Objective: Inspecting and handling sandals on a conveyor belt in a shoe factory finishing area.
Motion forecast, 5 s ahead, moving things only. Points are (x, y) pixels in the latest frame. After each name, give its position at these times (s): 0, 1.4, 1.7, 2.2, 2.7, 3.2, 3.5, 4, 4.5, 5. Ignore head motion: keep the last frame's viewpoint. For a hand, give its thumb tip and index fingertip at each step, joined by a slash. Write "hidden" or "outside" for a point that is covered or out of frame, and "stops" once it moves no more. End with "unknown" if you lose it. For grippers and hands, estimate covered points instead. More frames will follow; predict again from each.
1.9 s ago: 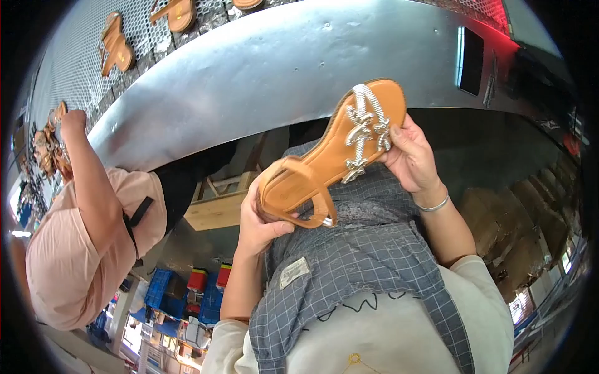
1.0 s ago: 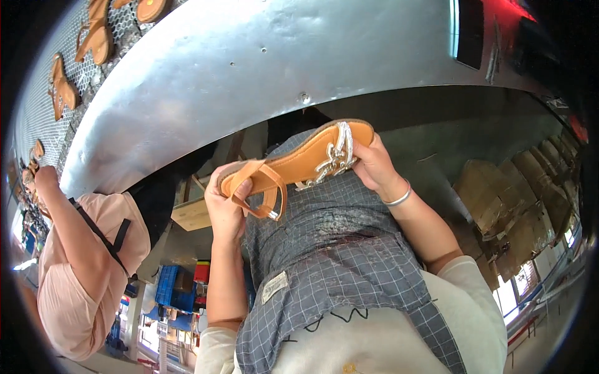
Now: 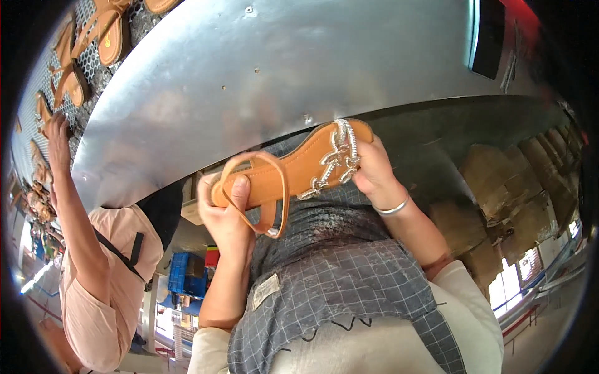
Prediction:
tan sandal with silver butterfly straps: (293, 171) (304, 167) (311, 176) (314, 200) (297, 203) (320, 205) (352, 174) (352, 168) (349, 178) (311, 187)
left hand: (243, 177)/(230, 175) (262, 185)/(256, 176) (250, 197)/(242, 179) (249, 222)/(238, 202) (267, 240)/(240, 193) (271, 209)/(268, 186) (312, 139)/(314, 128) (306, 134)/(310, 129) (303, 138)/(306, 135) (309, 139)/(317, 135)
right hand: (344, 131)/(337, 128) (343, 125)/(339, 126) (352, 156)/(351, 141) (375, 178)/(365, 163) (381, 147)/(372, 149) (393, 186)/(389, 180) (384, 204)/(381, 178) (396, 182)/(395, 173) (389, 192)/(389, 184) (315, 218)/(317, 203)

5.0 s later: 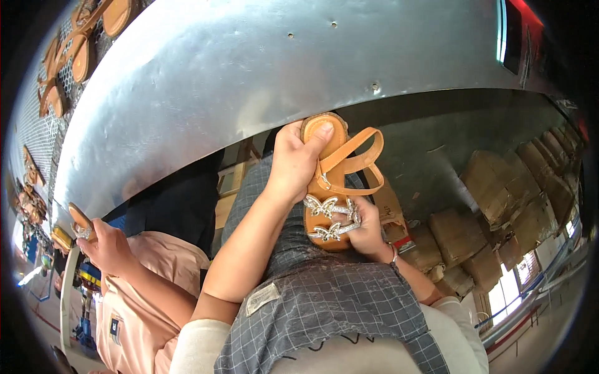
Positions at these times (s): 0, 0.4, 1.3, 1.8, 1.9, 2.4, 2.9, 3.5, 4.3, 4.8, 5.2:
tan sandal with silver butterfly straps: (328, 182) (358, 239) (440, 338) outside outside outside outside (117, 364) outside outside outside
left hand: (328, 123)/(335, 121) (350, 118)/(360, 127) (414, 196)/(414, 166) (409, 268)/(422, 181) (405, 301)/(429, 209) (340, 336)/(312, 306) (117, 298)/(98, 271) (103, 274)/(95, 260) (102, 304)/(93, 284) (100, 318)/(99, 308) (99, 309)/(90, 292)
right hand: (331, 219)/(333, 202) (334, 233)/(341, 216) (396, 243)/(399, 230) (397, 269)/(402, 251) (398, 275)/(402, 257) (406, 304)/(405, 287) (335, 312)/(333, 294) (204, 321)/(191, 305) (199, 368)/(189, 357) outside/(215, 371) outside/(223, 363)

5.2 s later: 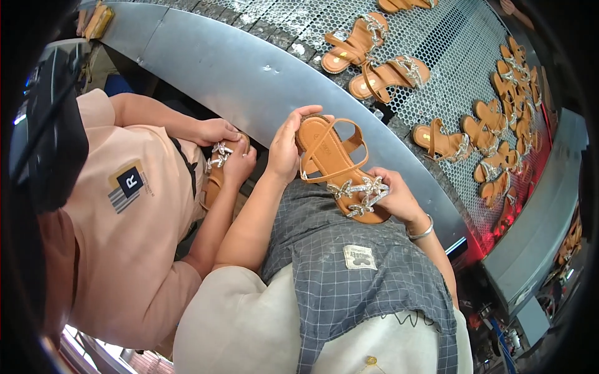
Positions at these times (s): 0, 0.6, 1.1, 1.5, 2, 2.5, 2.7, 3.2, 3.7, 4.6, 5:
tan sandal with silver butterfly straps: (342, 170) outside outside outside hidden hidden hidden hidden hidden hidden hidden
tan sandal with silver butterfly straps: (356, 44) (356, 44) (354, 37) (440, 142) (403, 263) (380, 252) (380, 248) (385, 251) (374, 249) (376, 257) (360, 254)
left hand: (293, 112)/(320, 110) (257, 39)/(251, 38) (342, 67)/(325, 46) (397, 168)/(406, 128) (407, 244)/(409, 229) (390, 228)/(388, 224) (396, 225)/(393, 223) (398, 232)/(395, 232) (399, 233)/(395, 234) (406, 248)/(405, 240) (390, 228)/(397, 232)
right hand: (362, 197)/(363, 187) (393, 201)/(394, 178) (394, 212)/(394, 199) (450, 219)/(436, 205) (396, 285)/(400, 270) (359, 275)/(360, 266) (358, 269)/(360, 261) (358, 273)/(364, 265) (355, 267)/(361, 257) (360, 274)/(367, 261) (355, 285)/(362, 268)

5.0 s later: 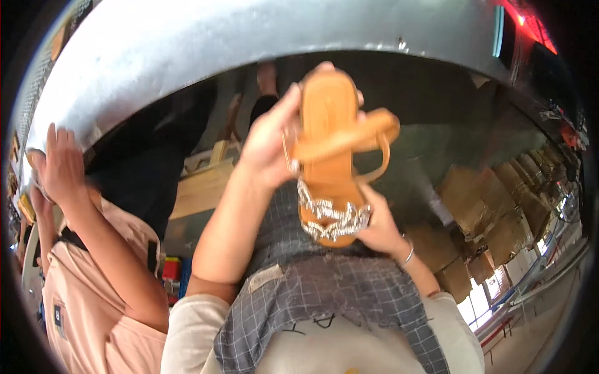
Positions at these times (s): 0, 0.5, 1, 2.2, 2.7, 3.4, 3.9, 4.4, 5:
tan sandal with silver butterfly straps: (330, 157) (293, 112) (264, 98) hidden hidden hidden hidden hidden hidden
tan sandal with silver butterfly straps: hidden hidden hidden (91, 7) (255, 211) (378, 292) (368, 293) (352, 247) (366, 205)
left hand: (293, 81)/(335, 72) (207, 71)/(259, 45) (134, 76)/(168, 26) unknown
right hand: (338, 228)/(340, 185) (363, 236)/(343, 169) (342, 228)/(323, 157) (302, 88)/(286, 66) (413, 196)/(380, 145) (390, 253)/(386, 229) (413, 246)/(410, 226) (394, 236)/(390, 215) (400, 213)/(401, 200)

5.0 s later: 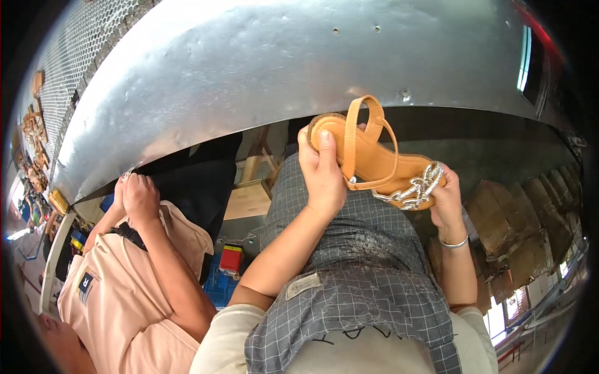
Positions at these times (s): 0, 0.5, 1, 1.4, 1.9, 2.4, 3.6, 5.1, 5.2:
tan sandal with silver butterfly straps: (374, 164) (331, 151) (351, 141) (356, 135) (377, 140) (366, 134) (334, 15) hidden hidden
left hand: (324, 130)/(329, 124) (315, 125)/(312, 118) (334, 116)/(345, 118) (340, 113)/(357, 120) (362, 122)/(364, 111) (368, 109)/(375, 114) (352, 99)/(355, 100) unknown
right hand: (421, 180)/(421, 165) (377, 203)/(373, 191) (353, 226)/(356, 204) (351, 237)/(360, 221) (348, 221)/(352, 197) (331, 221)/(334, 193) (424, 119)/(426, 118) (422, 72)/(416, 61) (420, 68)/(413, 59)

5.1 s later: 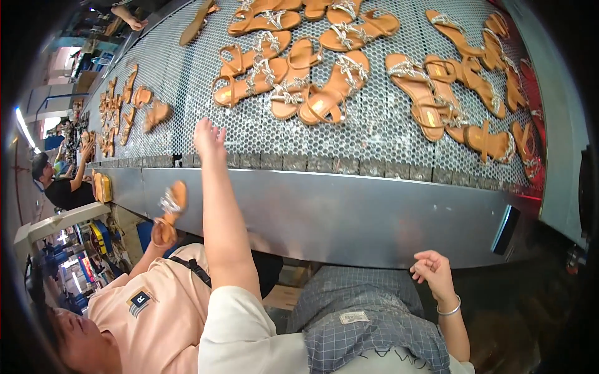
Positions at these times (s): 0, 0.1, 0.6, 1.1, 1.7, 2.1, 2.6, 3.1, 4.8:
tan sandal with silver butterfly straps: (251, 82) (256, 81) (344, 162) (406, 297) (396, 287) (402, 287) (399, 288) (397, 286) (388, 281)
left hand: (203, 118)/(201, 123) (223, 95)/(218, 101) (260, 178)/(273, 181) (395, 282)/(393, 268) (382, 270)/(381, 267) (380, 270)/(378, 268) (377, 268)/(376, 269) (375, 272)/(374, 273) (392, 275)/(388, 275)
right hand: (418, 267)/(418, 259) (418, 264)/(417, 257) (436, 260)/(432, 234) (434, 320)/(434, 306) (429, 291)/(426, 285) (435, 281)/(432, 276) (435, 284)/(431, 280) (433, 273)/(429, 271) (414, 260)/(406, 259)

